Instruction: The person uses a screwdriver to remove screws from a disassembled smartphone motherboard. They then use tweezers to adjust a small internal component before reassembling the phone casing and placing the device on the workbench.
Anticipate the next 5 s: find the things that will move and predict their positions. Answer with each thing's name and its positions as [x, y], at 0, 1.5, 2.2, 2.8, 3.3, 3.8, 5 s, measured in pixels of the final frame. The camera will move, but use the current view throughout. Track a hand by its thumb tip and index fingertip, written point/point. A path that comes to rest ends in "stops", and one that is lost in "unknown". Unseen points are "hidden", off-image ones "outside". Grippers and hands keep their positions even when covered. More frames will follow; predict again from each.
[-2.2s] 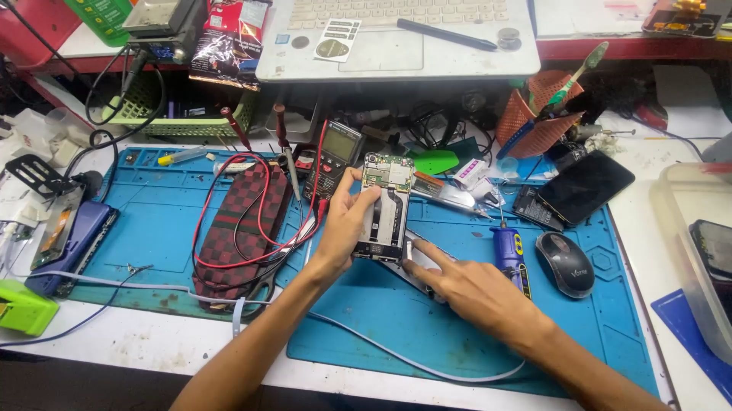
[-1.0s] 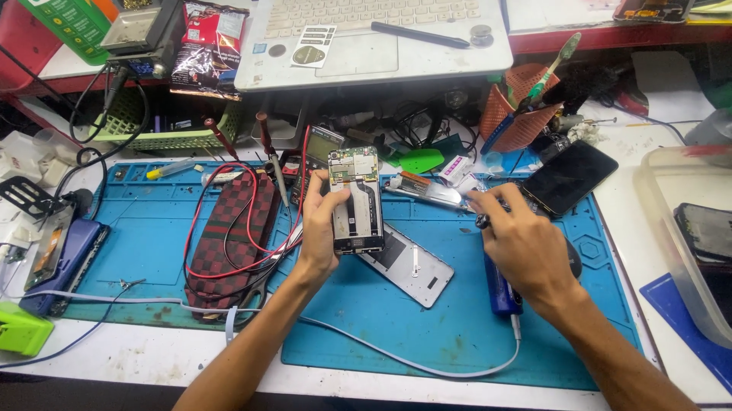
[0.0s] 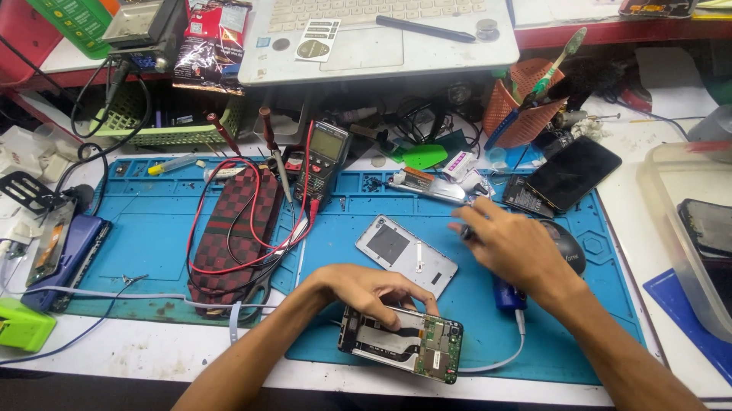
opened smartphone with exposed motherboard: [400, 340] [422, 243] [413, 228] [418, 229] [421, 222] [421, 216] [428, 224]
black phone battery: [526, 198] [526, 193] [520, 170] [447, 216] [424, 232] [429, 224] [432, 234]
precision screwdriver: [468, 233] hidden [534, 179] [485, 238] hidden hidden [477, 232]
left hand: [401, 326]/[437, 323] [418, 244]/[416, 213] [411, 232]/[404, 200] [418, 230]/[397, 196] [415, 240]/[396, 189] [413, 227]/[392, 190] [427, 235]/[402, 180]
right hand: [462, 238]/[456, 217] [542, 217]/[536, 192] [532, 182]/[534, 171] [457, 222]/[459, 218] [421, 270]/[423, 235] [432, 256]/[441, 218] [453, 237]/[451, 225]

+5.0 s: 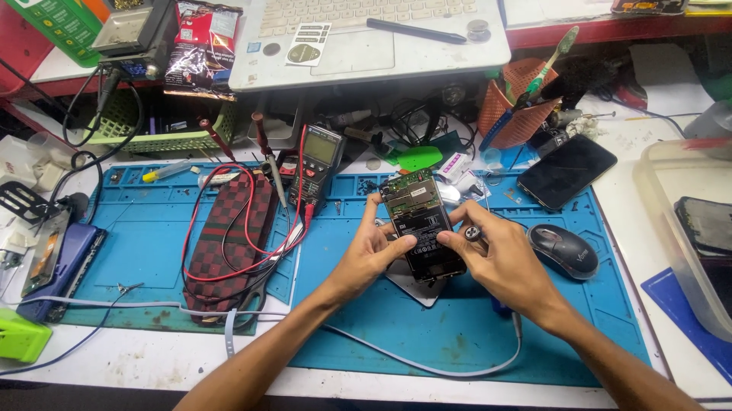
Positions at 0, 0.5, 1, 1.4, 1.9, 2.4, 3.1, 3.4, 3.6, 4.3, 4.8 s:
opened smartphone with exposed motherboard: [422, 227] [369, 202] [364, 199] [371, 205] [373, 207] [376, 209] [378, 212] [385, 216] [402, 228] [405, 237] [406, 240]
black phone battery: [426, 237] [370, 211] [365, 209] [371, 214] [373, 217] [376, 218] [378, 221] [385, 226] [402, 239] [404, 248] [405, 251]
precision screwdriver: [472, 234] [467, 202] [424, 264] [423, 286] [426, 295] [426, 299] [426, 301] [453, 276] [469, 249] [463, 262] [471, 257]
small metal connector bracket: [414, 260] [414, 260] [414, 260] hidden hidden hidden [414, 265] [422, 241] [429, 228] [421, 234] [443, 228]
left hand: [420, 238]/[395, 183] [361, 200]/[355, 174] [364, 200]/[357, 168] [367, 201]/[361, 172] [373, 205]/[368, 173] [373, 204]/[369, 175] [374, 207]/[370, 178] [382, 214]/[377, 184] [404, 235]/[394, 198] [412, 237]/[401, 203] [396, 219]/[394, 207]
right hand: [448, 239]/[445, 227] [478, 209]/[458, 189] [439, 261]/[419, 254] [439, 270]/[422, 269] [437, 283]/[418, 272] [431, 285]/[418, 270] [432, 285]/[412, 272] [430, 252]/[429, 250] [442, 229]/[436, 226] [440, 241]/[431, 230] [450, 238]/[449, 232]

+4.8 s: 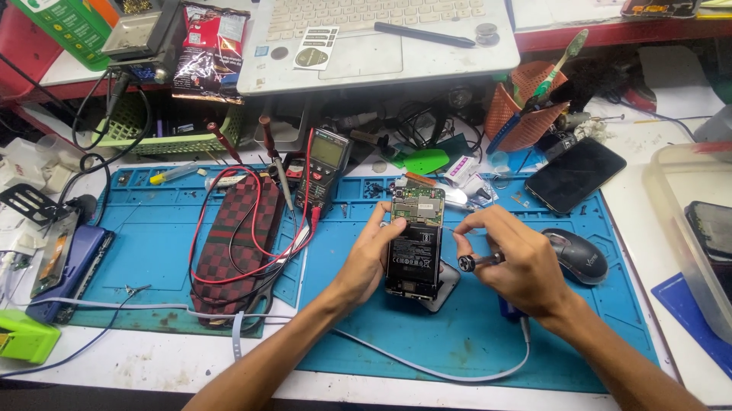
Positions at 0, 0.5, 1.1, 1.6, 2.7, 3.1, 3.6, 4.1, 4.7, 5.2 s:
opened smartphone with exposed motherboard: [414, 243] [412, 250] [412, 253] [411, 253] [414, 258] [419, 263] [415, 259] [425, 250] [429, 256] [431, 259]
black phone battery: [413, 255] [410, 261] [409, 264] [408, 265] [411, 272] [415, 278] [413, 270] [423, 263] [425, 268] [427, 271]
precision screwdriver: [479, 261] [484, 261] [481, 269] [475, 274] [477, 267] [481, 279] [472, 279] [489, 262] [462, 274] [460, 275]
small metal connector bracket: [452, 232] [456, 227] [453, 233] [448, 235] [441, 242] [438, 243] [435, 235] [449, 219] [430, 231] [429, 233]
left hand: [404, 223]/[402, 210] [413, 225]/[411, 214] [419, 231]/[424, 209] [420, 229]/[426, 206] [431, 245]/[431, 244] [437, 251]/[436, 251] [437, 249]/[436, 223] [433, 253]/[423, 208] [437, 257]/[435, 221] [439, 260]/[438, 224]
right hand: [459, 241]/[457, 235] [468, 238]/[464, 234] [463, 245]/[461, 239] [460, 252]/[458, 247] [452, 250]/[450, 243] [443, 255]/[438, 238] [447, 245]/[444, 238] [463, 230]/[459, 222] [453, 241]/[444, 241] [457, 248]/[445, 242]

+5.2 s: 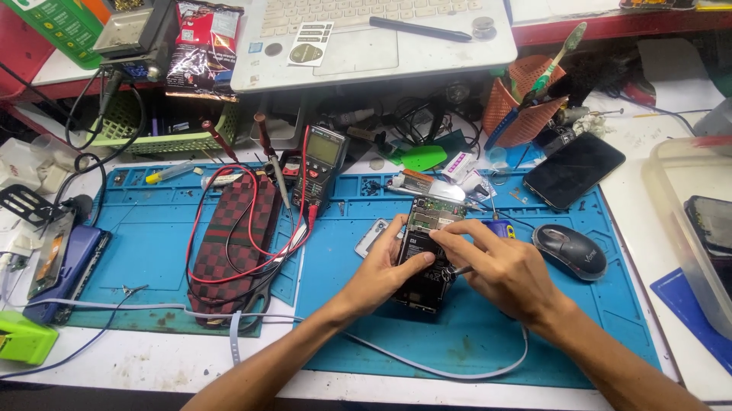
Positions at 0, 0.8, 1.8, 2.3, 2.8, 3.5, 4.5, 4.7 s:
opened smartphone with exposed motherboard: [428, 256] [425, 258] [363, 202] [369, 211] [402, 246] [404, 247] [416, 271] [423, 278]
black phone battery: [424, 268] [421, 270] [363, 210] [370, 219] [400, 254] [402, 256] [411, 280] [417, 288]
precision screwdriver: [457, 272] [454, 275] [441, 239] [447, 230] [480, 204] [475, 211] [467, 245] [469, 248]
left hand: [436, 257]/[435, 220] [422, 233]/[438, 213] [341, 181]/[355, 176] [353, 190]/[345, 152] [419, 234]/[421, 219] [422, 237]/[421, 233] [421, 249]/[427, 209] [429, 257]/[436, 228]
right hand: [454, 245]/[442, 239] [452, 253]/[438, 245] [443, 240]/[438, 230] [448, 230]/[449, 220] [501, 197]/[501, 188] [495, 203]/[497, 195] [469, 252]/[498, 243] [474, 255]/[508, 250]

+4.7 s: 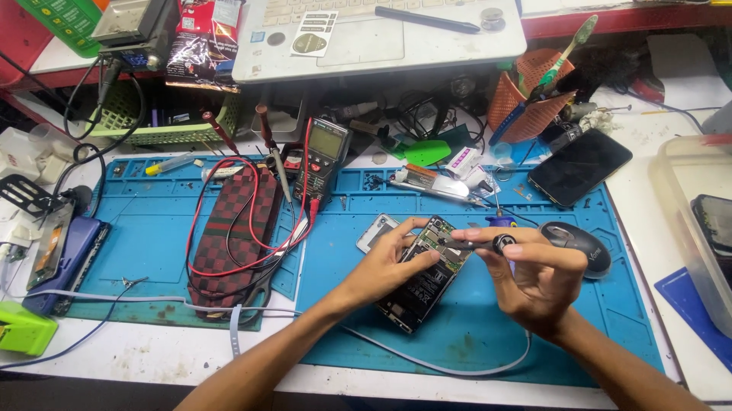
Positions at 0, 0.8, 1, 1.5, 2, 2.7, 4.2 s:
opened smartphone with exposed motherboard: [424, 274] [424, 278] [423, 278] [422, 276] [366, 207] [369, 208] [397, 238]
black phone battery: [419, 283] [418, 289] [417, 288] [417, 286] [365, 216] [368, 217] [395, 249]
precision screwdriver: [474, 244] [468, 263] [465, 258] [461, 251] [468, 218] [432, 235] [480, 208]
left hand: [431, 253]/[439, 223] [440, 259]/[440, 241] [440, 259]/[443, 242] [437, 258]/[445, 232] [364, 194]/[360, 166] [365, 194]/[380, 177] [424, 230]/[424, 224]
right hand: [478, 251]/[513, 247] [454, 279]/[501, 274] [469, 270]/[490, 265] [452, 259]/[477, 249] [467, 216]/[476, 208] [439, 240]/[433, 229] [502, 204]/[501, 195]

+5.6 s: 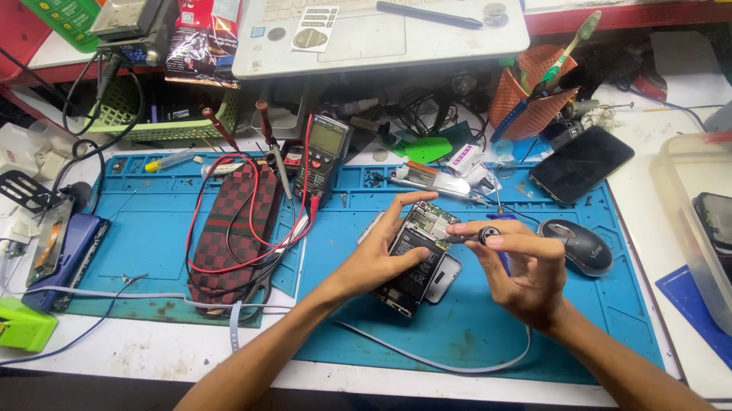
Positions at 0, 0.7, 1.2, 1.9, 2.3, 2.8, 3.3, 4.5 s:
opened smartphone with exposed motherboard: [416, 258] [419, 258] [383, 218] [379, 216] [401, 238] [400, 238] [422, 277] [423, 284]
black phone battery: [412, 267] [414, 268] [382, 226] [378, 224] [397, 247] [398, 248] [415, 286] [417, 294]
precision screwdriver: [467, 237] [472, 236] [453, 230] [477, 212] [485, 205] [478, 212] [477, 236] [461, 248]
left hand: [431, 255]/[436, 196] [429, 252]/[434, 194] [393, 208]/[384, 164] [396, 202]/[404, 189] [428, 237]/[429, 221] [427, 235]/[427, 226] [438, 266]/[440, 209] [444, 273]/[449, 226]
right hand: [467, 245]/[492, 233] [457, 253]/[497, 234] [456, 235]/[460, 224] [482, 213]/[486, 207] [508, 194]/[510, 188] [493, 206]/[502, 199] [479, 249]/[527, 231] [468, 256]/[507, 251]

